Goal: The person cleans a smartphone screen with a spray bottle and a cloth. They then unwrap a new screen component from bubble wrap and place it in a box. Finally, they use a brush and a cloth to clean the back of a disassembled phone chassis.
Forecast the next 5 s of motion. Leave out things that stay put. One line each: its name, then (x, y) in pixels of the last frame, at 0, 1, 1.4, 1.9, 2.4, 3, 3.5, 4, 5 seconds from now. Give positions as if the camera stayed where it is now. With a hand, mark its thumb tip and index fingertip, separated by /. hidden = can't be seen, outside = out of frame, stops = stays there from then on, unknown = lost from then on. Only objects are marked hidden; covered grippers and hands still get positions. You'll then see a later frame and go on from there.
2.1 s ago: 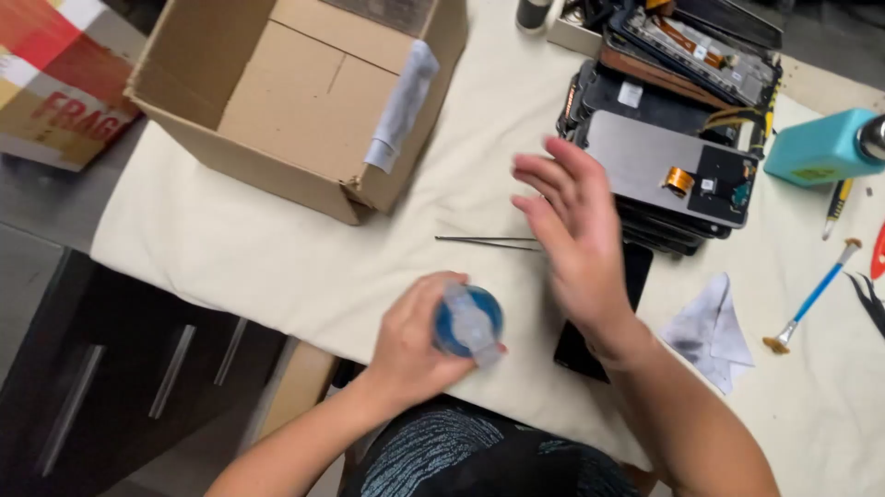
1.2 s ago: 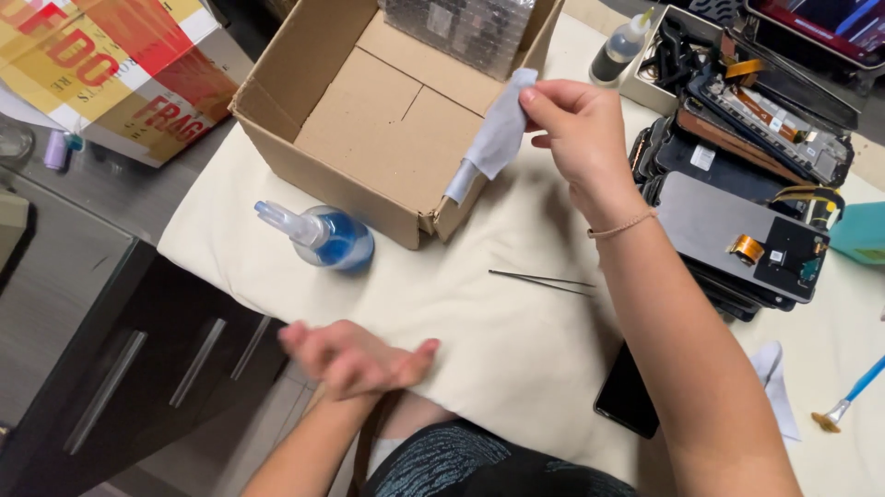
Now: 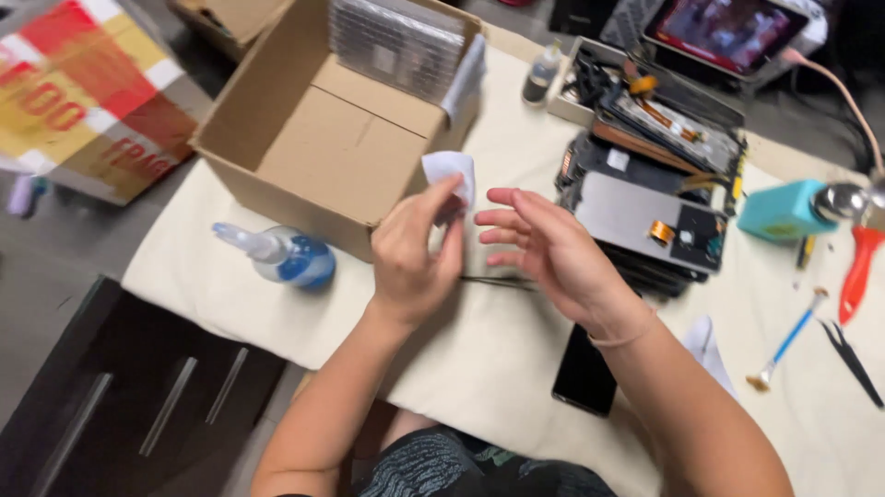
clear spray bottle with blue liquid: (288, 258) (288, 258) (288, 258) (288, 258) (288, 258) (288, 258) (288, 258) (288, 258) (523, 385)
small folded pale lavender cloth: (449, 181) (612, 321) (616, 330) (598, 315) (621, 319) (613, 333) (591, 367) (594, 363) (655, 361)
left hand: (456, 212)/(459, 179) (560, 397)/(586, 279) (566, 400)/(578, 280) (560, 399)/(581, 274) (559, 402)/(582, 276) (558, 397)/(590, 289) (558, 403)/(588, 294) (279, 286)/(224, 270) (592, 391)/(586, 361)
right hand: (513, 197)/(486, 199) (599, 346)/(610, 311) (589, 362)/(599, 320) (607, 329)/(600, 299) (622, 345)/(623, 311) (617, 368)/(612, 324) (601, 415)/(590, 360) (598, 399)/(579, 361) (676, 385)/(666, 360)

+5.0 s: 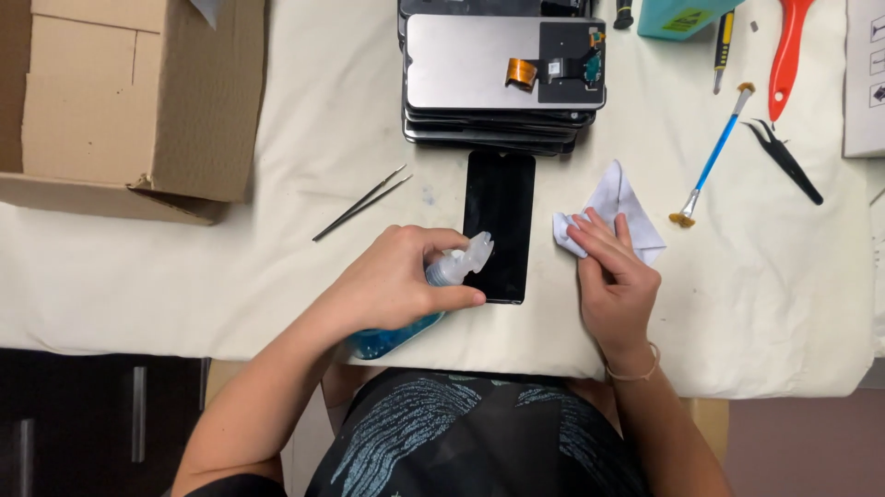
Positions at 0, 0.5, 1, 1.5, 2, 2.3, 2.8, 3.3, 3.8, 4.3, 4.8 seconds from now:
clear spray bottle with blue liquid: (411, 312) (409, 309) (410, 314) (288, 260) (158, 274) (165, 258) (165, 257) (168, 256) (169, 253) (160, 257) (175, 255)
small folded pale lavender cloth: (570, 232) (569, 231) (567, 226) (523, 209) (492, 193) (495, 257) (497, 203) (508, 174) (484, 211) (469, 269) (505, 291)
left hand: (476, 298)/(474, 263) (471, 286)/(458, 289) (480, 286)/(479, 255) (330, 235)/(243, 167) (126, 250)/(4, 263) (147, 230)/(24, 238) (146, 229)/(44, 233) (145, 229)/(50, 233) (145, 228)/(47, 231) (183, 233)/outside (455, 319)/(406, 271)
right hand: (589, 252)/(570, 231) (589, 249)/(569, 228) (584, 245)/(567, 223) (526, 227)/(515, 212) (476, 233)/(477, 192) (489, 305)/(486, 255) (473, 252)/(485, 194) (481, 224)/(494, 160) (481, 272)/(467, 207) (478, 329)/(449, 271) (520, 343)/(488, 289)

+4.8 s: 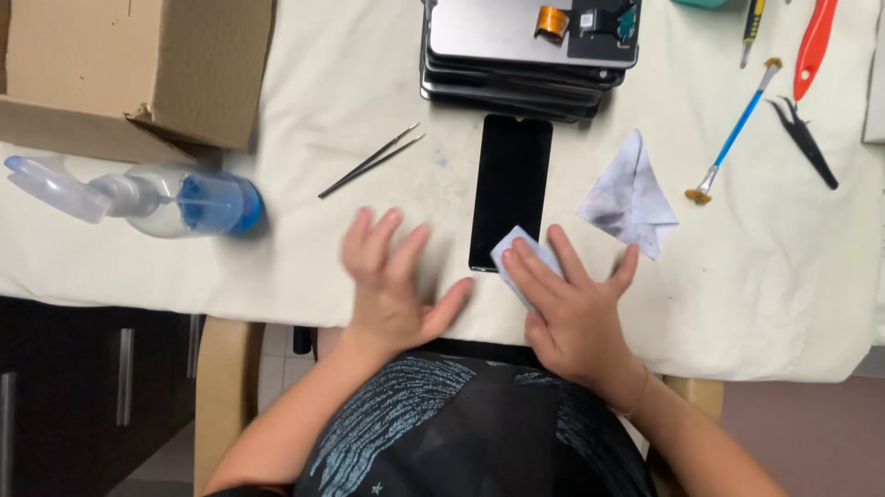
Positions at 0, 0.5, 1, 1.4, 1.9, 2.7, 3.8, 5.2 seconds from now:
small folded pale lavender cloth: (521, 258) (533, 209) (534, 189) (512, 173) (491, 169) (510, 148) (524, 246) (488, 257)
left hand: (469, 284)/(424, 229) (495, 269)/(473, 198) (489, 266)/(473, 201) (483, 267)/(458, 197) (472, 267)/(441, 243) stops
right hand: (533, 311)/(504, 255) (541, 267)/(520, 210) (531, 255)/(521, 191) (478, 236)/(507, 172) (475, 219)/(480, 164) (531, 183)/(497, 152) (538, 269)/(516, 249) (508, 270)/(485, 258)

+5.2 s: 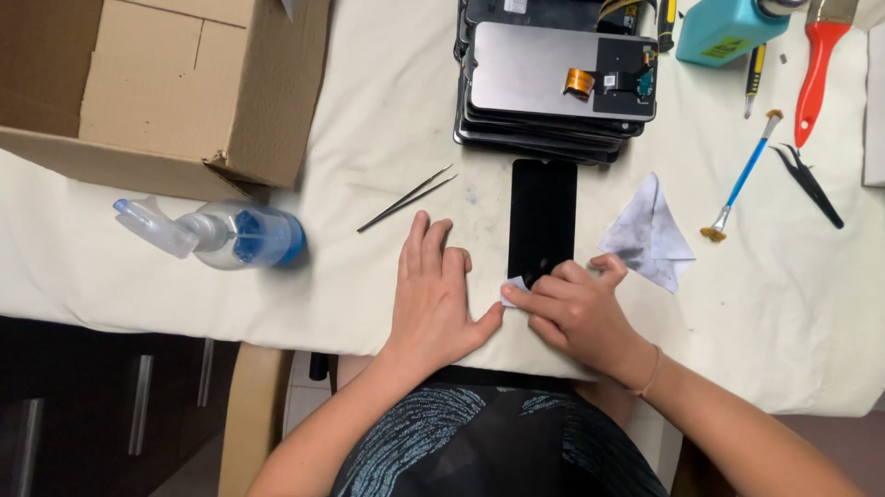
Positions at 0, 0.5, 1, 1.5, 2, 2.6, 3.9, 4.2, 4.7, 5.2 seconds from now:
small folded pale lavender cloth: (514, 291) (523, 260) (520, 269) (520, 169) (532, 247) (550, 259) (650, 319) stops
left hand: (496, 306)/(464, 274) (509, 305)/(474, 263) (518, 312)/(480, 256) (518, 308)/(477, 251) (520, 308)/(486, 214) (518, 308)/(483, 210) (585, 283)/(574, 230) (612, 302)/(600, 255) (581, 275)/(568, 234) (579, 271)/(570, 230)
right hand: (530, 303)/(508, 292) (541, 280)/(515, 258) (546, 276)/(516, 275) (548, 187)/(517, 165) (564, 268)/(526, 237) (580, 279)/(546, 250) outside outside outside outside

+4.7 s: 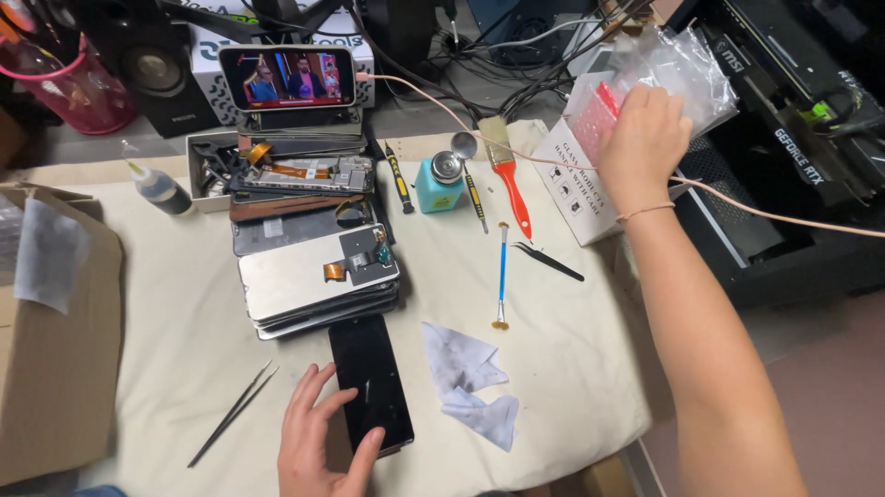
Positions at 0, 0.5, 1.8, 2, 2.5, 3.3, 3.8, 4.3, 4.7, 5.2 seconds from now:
phone screen with glossy black front: (371, 384) (371, 384) (371, 384) (371, 384) (371, 384) (420, 376) (418, 232) (425, 257) (437, 244) (357, 326)
bubble wrap pouch: (629, 104) (615, 105) (618, 119) (665, 103) (352, 399) (276, 423) (333, 394) (351, 369) (361, 357) (357, 361)
left hand: (379, 426)/(356, 396) (376, 423)/(357, 391) (602, 288)/(607, 222) (625, 286)/(614, 220) (331, 473)/(361, 308) (298, 401)/(250, 416) (349, 382)/(315, 358) (372, 369)/(339, 329) (378, 360)/(357, 340) (371, 351)/(358, 342)
right hand: (609, 132)/(631, 114) (638, 105)/(642, 107) (665, 82)/(673, 70) (752, 47)/(766, 80) (395, 415)/(390, 417) (430, 363)/(405, 346) (433, 286)/(448, 248) (431, 294)/(446, 257) (452, 281)/(466, 260) (389, 319)/(391, 250)

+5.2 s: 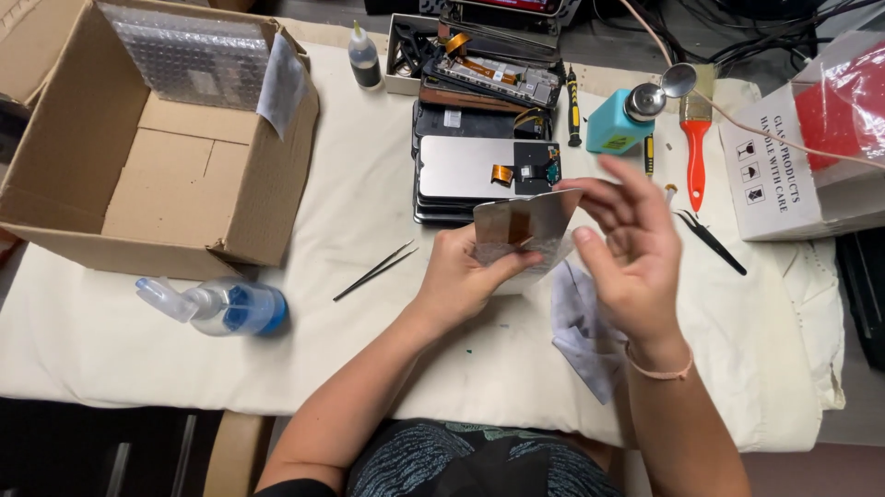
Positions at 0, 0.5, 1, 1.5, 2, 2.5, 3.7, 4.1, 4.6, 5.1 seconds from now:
stained pale lavender cloth: (577, 304) (577, 304) (577, 304) (577, 304) (577, 304) (577, 304) (567, 282) (646, 312) (694, 289) (696, 304)
phone screen with glossy black front: (526, 229) (519, 253) (516, 261) (485, 325) (87, 70) (232, 67) (190, 71) stops
bubble wrap pouch: (520, 260) (517, 260) (516, 264) (487, 324) (88, 70) (232, 67) (190, 71) stops
silver-backed phone screen with orange flex cable: (489, 168) (489, 168) (489, 168) (489, 168) (489, 168) (489, 168) (489, 168) (488, 162) (495, 156) (533, 293)
left hand: (541, 254)/(530, 242) (540, 286)/(529, 249) (533, 281)/(531, 246) (441, 334)/(472, 308) outside (154, 80)/(144, 73) unknown
right hand: (576, 227)/(610, 155) (559, 239)/(559, 219) (565, 273)/(547, 251) (511, 348)/(496, 343) (458, 277)/(466, 255) (430, 280)/(426, 268) (551, 328)/(567, 299) (672, 329)/(658, 318) (657, 303)/(670, 285) (574, 259)/(571, 248)

